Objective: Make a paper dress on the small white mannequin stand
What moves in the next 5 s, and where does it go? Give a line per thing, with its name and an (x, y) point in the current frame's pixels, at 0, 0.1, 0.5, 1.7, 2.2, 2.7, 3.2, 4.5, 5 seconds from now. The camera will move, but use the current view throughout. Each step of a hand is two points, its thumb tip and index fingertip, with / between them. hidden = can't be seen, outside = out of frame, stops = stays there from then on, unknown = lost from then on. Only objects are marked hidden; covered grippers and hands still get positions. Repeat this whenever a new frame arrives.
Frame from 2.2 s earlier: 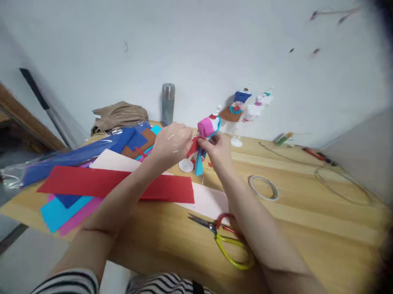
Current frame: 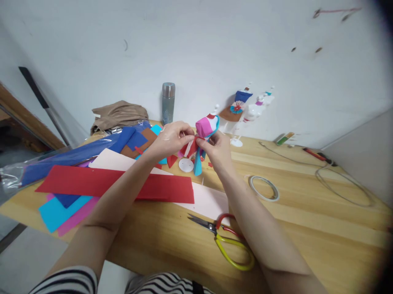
small white mannequin stand with pink, red and turquoise paper dress: (199, 141) (199, 142) (198, 141) (224, 145) (216, 151) (215, 150) (212, 150) (205, 145) (204, 144)
left hand: (190, 137)/(192, 138) (191, 137)/(192, 137) (191, 136)/(195, 136) (196, 127)/(199, 130) (209, 156)/(209, 143) (206, 156)/(211, 135) (205, 161)/(214, 127) (204, 144)/(202, 137) (201, 144)/(201, 138)
right hand: (197, 139)/(199, 137) (197, 139)/(199, 138) (197, 139)/(199, 138) (234, 131)/(215, 130) (224, 142)/(207, 132) (221, 143)/(201, 133) (219, 144)/(201, 132) (204, 141)/(202, 136) (214, 131)/(203, 137)

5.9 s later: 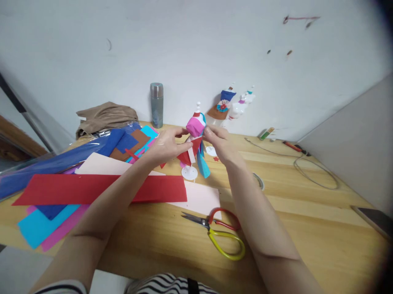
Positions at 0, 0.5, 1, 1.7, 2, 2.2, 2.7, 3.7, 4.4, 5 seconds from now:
small white mannequin stand with pink, red and turquoise paper dress: (195, 143) (198, 145) (203, 147) (205, 140) (206, 137) (206, 137) (204, 147) (206, 144) stops
left hand: (191, 143)/(194, 135) (193, 146)/(197, 138) (196, 150)/(199, 146) unknown
right hand: (202, 128)/(197, 137) (205, 133)/(200, 134) (210, 142)/(208, 144) (206, 156)/(204, 167) (191, 157)/(184, 162) (190, 157)/(185, 164) (234, 147)/(238, 160) (231, 146)/(235, 153) (228, 145)/(230, 151) (221, 144)/(227, 150)

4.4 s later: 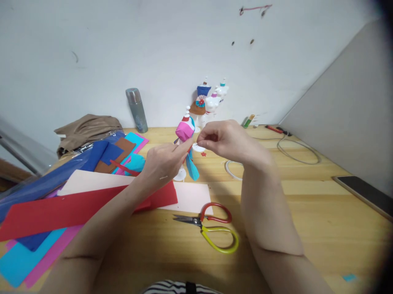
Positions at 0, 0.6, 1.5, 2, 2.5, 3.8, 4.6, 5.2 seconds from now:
left hand: (183, 149)/(190, 141) (185, 149)/(184, 149) (180, 147)/(179, 153) (178, 147)/(178, 154) (177, 148)/(181, 153) (185, 148)/(187, 136) (183, 150)/(184, 145) (183, 144)/(183, 145)
right hand: (203, 142)/(205, 148) (197, 143)/(202, 148) (193, 146)/(196, 150) (190, 145)/(193, 150) (190, 146)/(192, 151) (192, 145)/(192, 150) (185, 145)/(189, 151) (177, 146)/(189, 150)

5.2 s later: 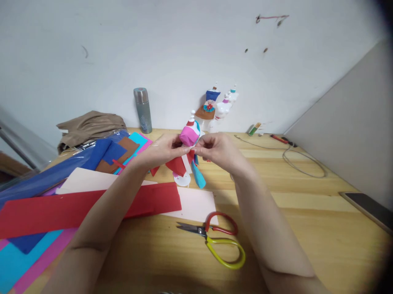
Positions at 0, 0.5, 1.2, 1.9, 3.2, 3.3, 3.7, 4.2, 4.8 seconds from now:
left hand: (194, 149)/(193, 150) (193, 149)/(192, 150) (194, 151)/(193, 149) (192, 151)/(193, 149) (190, 151)/(188, 150) (190, 151)/(187, 150) (187, 156)/(190, 150) (188, 153)/(191, 151) (189, 148)/(194, 147)
right hand: (187, 150)/(199, 156) (194, 152)/(200, 151) (193, 154)/(198, 159) (192, 150)/(200, 154) (187, 153)/(198, 157) (187, 159)/(197, 161) (189, 154)/(201, 159) stops

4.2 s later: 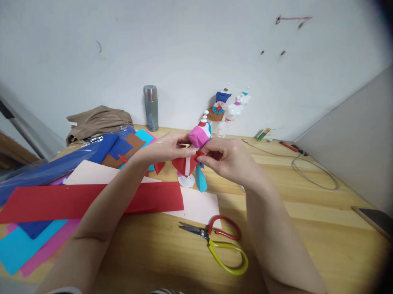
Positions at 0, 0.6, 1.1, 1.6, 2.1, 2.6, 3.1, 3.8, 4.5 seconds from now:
right hand: (198, 156)/(206, 162) (199, 154)/(202, 160) (199, 154)/(199, 160) (199, 149)/(203, 155) (201, 151)/(208, 155) (200, 149)/(211, 154) (196, 164)/(203, 163) (197, 160)/(201, 165) (197, 152)/(202, 160)

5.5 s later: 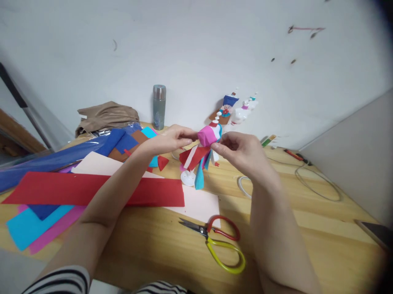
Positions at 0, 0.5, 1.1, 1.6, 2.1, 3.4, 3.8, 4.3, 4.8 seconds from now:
small white mannequin stand with pink, red and turquoise paper dress: (201, 149) (202, 149) (212, 153) (204, 149) stops
left hand: (196, 146)/(204, 145) (194, 146)/(196, 147) (190, 159)/(194, 164) (195, 141)/(197, 142) (198, 146)/(199, 145) (192, 146)/(191, 146) (193, 148)/(192, 150) (190, 148)/(187, 150) (188, 148)/(186, 150)
right hand: (210, 143)/(219, 150) (213, 135)/(210, 124) (226, 135)/(218, 120) (212, 132)/(218, 118) (213, 129)/(216, 118) stops

